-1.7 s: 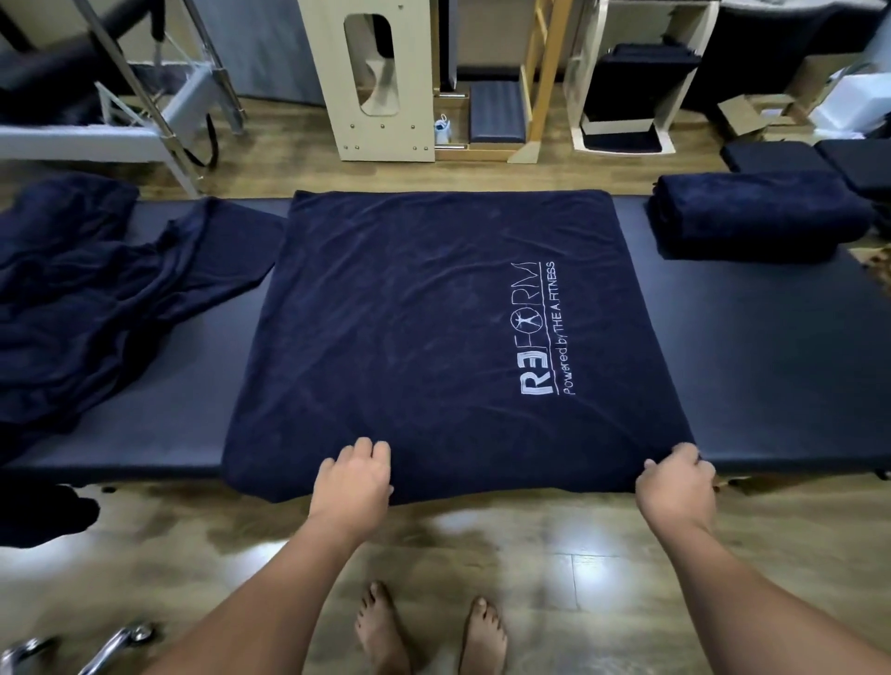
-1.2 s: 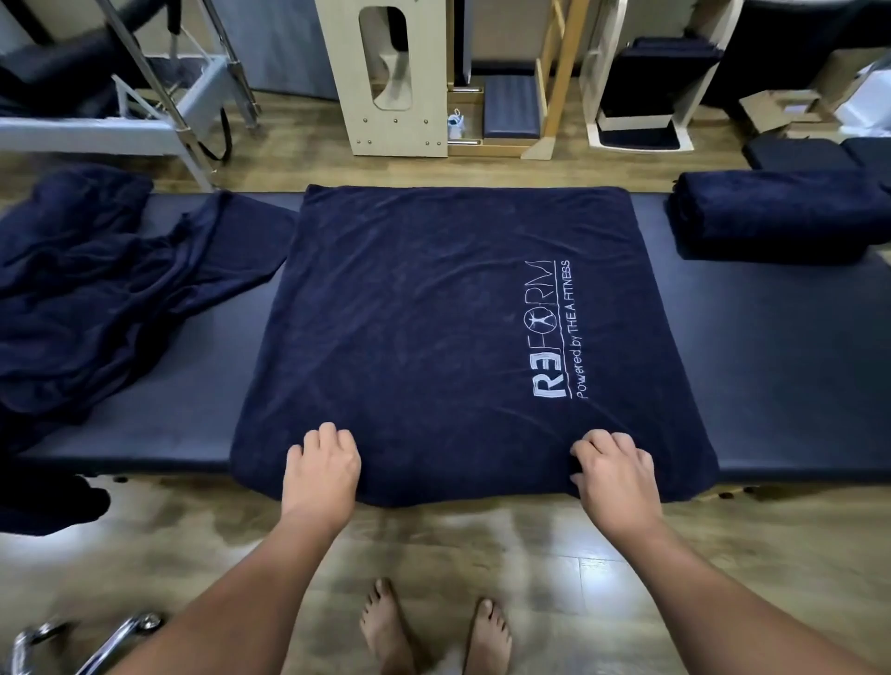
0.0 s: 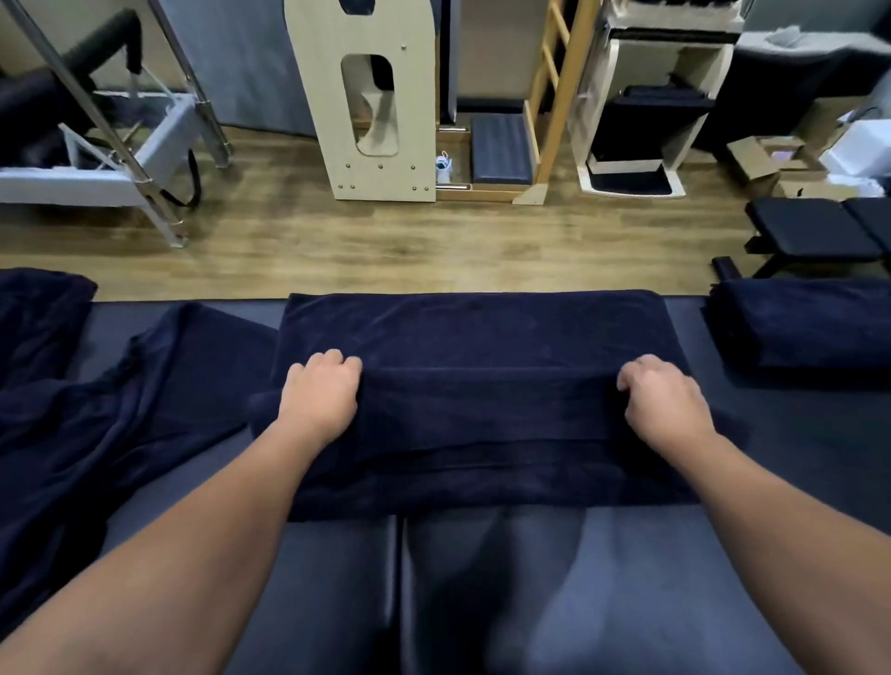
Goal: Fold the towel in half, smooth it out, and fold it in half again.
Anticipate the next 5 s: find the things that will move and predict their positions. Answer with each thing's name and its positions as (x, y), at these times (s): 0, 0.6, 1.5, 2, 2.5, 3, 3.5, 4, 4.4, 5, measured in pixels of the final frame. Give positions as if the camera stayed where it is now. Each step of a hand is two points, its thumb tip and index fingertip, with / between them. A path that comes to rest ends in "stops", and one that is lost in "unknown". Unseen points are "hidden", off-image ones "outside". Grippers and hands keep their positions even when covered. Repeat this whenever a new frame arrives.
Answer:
dark blue towel with white logo: (480, 404) (484, 398) (503, 480) (505, 474) (494, 458) (473, 472) (390, 487) (367, 492) (443, 432) (443, 432)
left hand: (337, 383)/(349, 373) (411, 488)/(422, 476) (362, 556)/(365, 478) (342, 432)/(337, 418) (369, 390)/(362, 356) (321, 455)/(305, 429) (273, 505)/(256, 518) (226, 575)/(210, 602) (301, 507)/(283, 461) (539, 445)/(505, 379)
right hand: (645, 399)/(624, 391) (618, 500)/(592, 473) (660, 554)/(639, 492) (686, 427)/(681, 424) (591, 375)/(600, 348) (404, 381)/(395, 355) (315, 359)/(324, 342) (296, 357)/(307, 358) (301, 433)/(277, 397) (579, 371)/(576, 345)

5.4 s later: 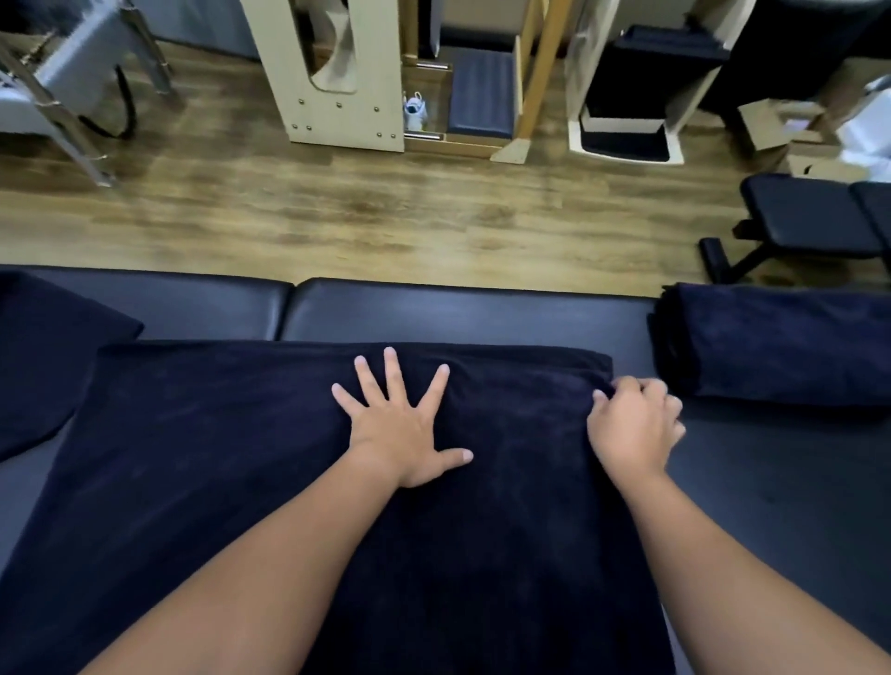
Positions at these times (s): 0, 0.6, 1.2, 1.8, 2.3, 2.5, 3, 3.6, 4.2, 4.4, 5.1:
dark blue towel with white logo: (404, 522) (421, 561) (489, 544) (438, 558) (273, 517) (236, 500) (196, 503) (220, 497) (220, 497) (220, 497) (213, 501)
left hand: (472, 449)/(440, 362) (558, 484)/(552, 398) (605, 408)/(623, 417) (540, 402)/(561, 411) (262, 390)/(301, 379) (144, 404)/(175, 410) (33, 420)/(74, 409) (169, 455)/(163, 379) (194, 447)/(186, 387) (185, 513)/(182, 439) outside/(78, 618)
right hand: (602, 398)/(619, 392) (584, 490)/(614, 454) (625, 596)/(645, 578) (558, 610)/(573, 507) (232, 630)/(244, 524) (91, 642)/(146, 518) outside/(18, 531) (220, 540)/(279, 478) (252, 401)/(294, 341) (206, 506)/(244, 429) outside/(269, 619)

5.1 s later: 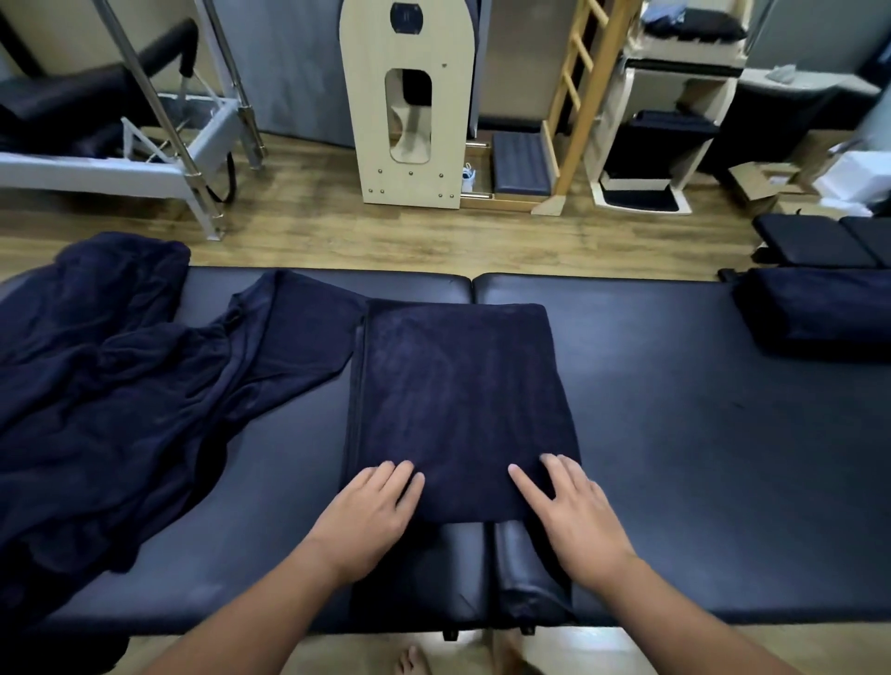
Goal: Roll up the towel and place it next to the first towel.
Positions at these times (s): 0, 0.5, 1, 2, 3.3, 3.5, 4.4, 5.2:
dark blue towel with white logo: (462, 413) (457, 442) (453, 407) (449, 404) (683, 425) (723, 427) (818, 392) (758, 377)
left hand: (378, 519)/(407, 476) (366, 512)/(386, 511) (380, 352)/(381, 340) (414, 391)/(395, 355) (715, 460)/(679, 410) (775, 465)/(735, 414) (890, 397)/(851, 358) (833, 454)/(792, 451)
right hand: (580, 558)/(529, 483) (554, 545)/(503, 520) (555, 362)/(536, 348) (496, 379)/(516, 348) (768, 472)/(805, 441) (833, 474)/(866, 444) outside outside

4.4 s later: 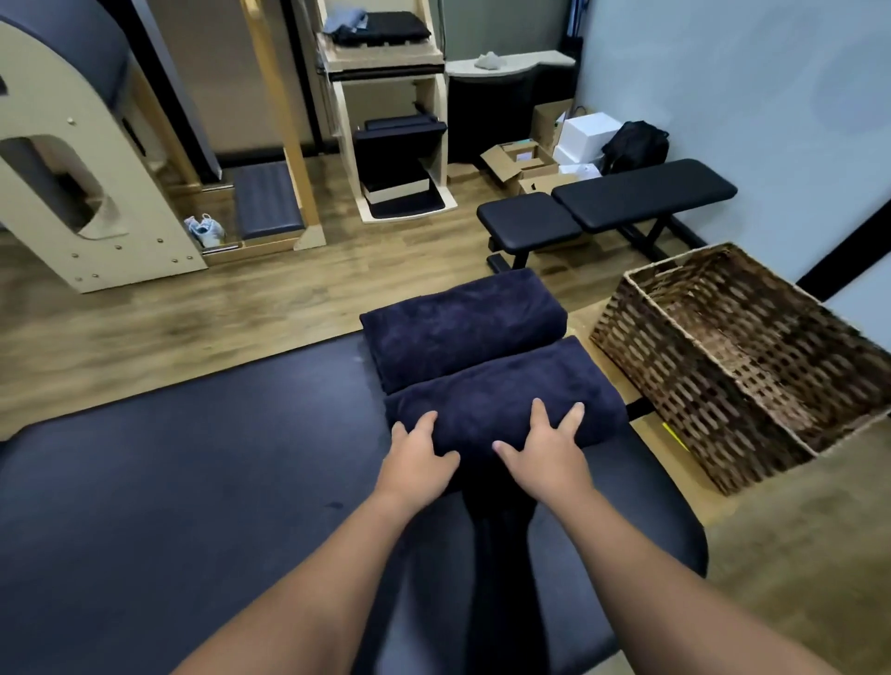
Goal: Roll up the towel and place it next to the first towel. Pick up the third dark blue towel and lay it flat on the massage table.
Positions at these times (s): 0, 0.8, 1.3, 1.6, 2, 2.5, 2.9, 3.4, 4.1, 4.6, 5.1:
left hand: (453, 453)/(431, 409) (365, 575)/(350, 571) outside outside outside outside unknown
right hand: (496, 444)/(543, 399) (467, 529)/(466, 489) outside outside outside outside outside outside outside outside outside

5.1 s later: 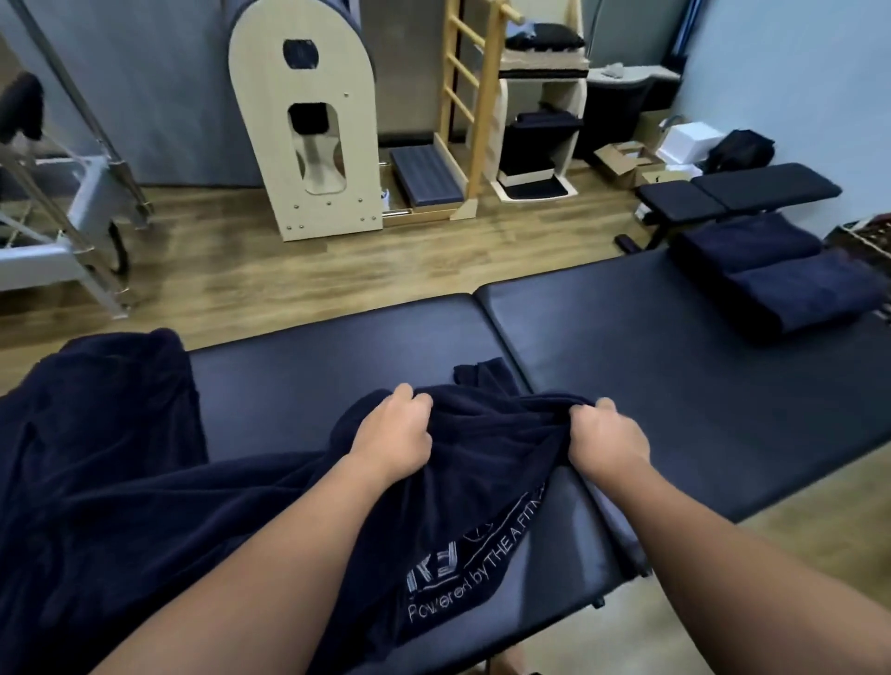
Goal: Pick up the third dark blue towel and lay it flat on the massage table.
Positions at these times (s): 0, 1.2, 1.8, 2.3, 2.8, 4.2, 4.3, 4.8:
dark blue towel with white logo: (418, 501) (416, 479) (458, 424) (511, 396) (571, 434) (649, 402) (652, 398) (619, 394)
left hand: (410, 424)/(420, 415) (424, 432)/(423, 417) (569, 393)/(571, 354) (669, 376)/(669, 341) (656, 326)/(655, 315) (674, 290)/(675, 278) (686, 305)/(699, 272) (621, 349)/(604, 346)
right hand: (593, 435)/(582, 429) (535, 456)/(541, 398) (695, 398)/(691, 389) (696, 384)/(709, 370) (703, 451)/(699, 424) (842, 386)/(841, 383) (836, 384)/(841, 375) (703, 422)/(699, 416)

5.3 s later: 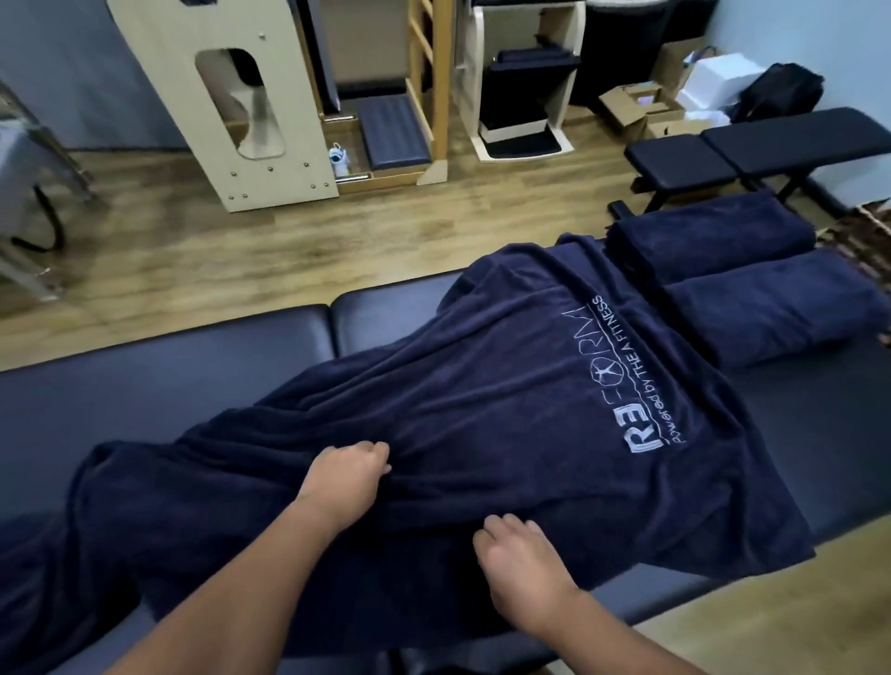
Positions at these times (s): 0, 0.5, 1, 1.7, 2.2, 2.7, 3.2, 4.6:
dark blue towel with white logo: (432, 466) (369, 488) (378, 471) (337, 440) (334, 462) (323, 484) (296, 512) (332, 486)
left hand: (389, 457)/(375, 465) (275, 501)/(284, 503) (328, 384)/(320, 355) (254, 352)/(221, 321) (288, 458)/(272, 466) (210, 642)/(244, 568) (201, 646)/(196, 645) (382, 562)/(390, 494)
right hand: (512, 607)/(495, 581) (391, 652)/(397, 653) (408, 365)/(411, 362) (362, 313)/(355, 277) (378, 449)/(374, 407) (322, 660)/(326, 649) outside/(332, 652) (527, 577)/(547, 533)

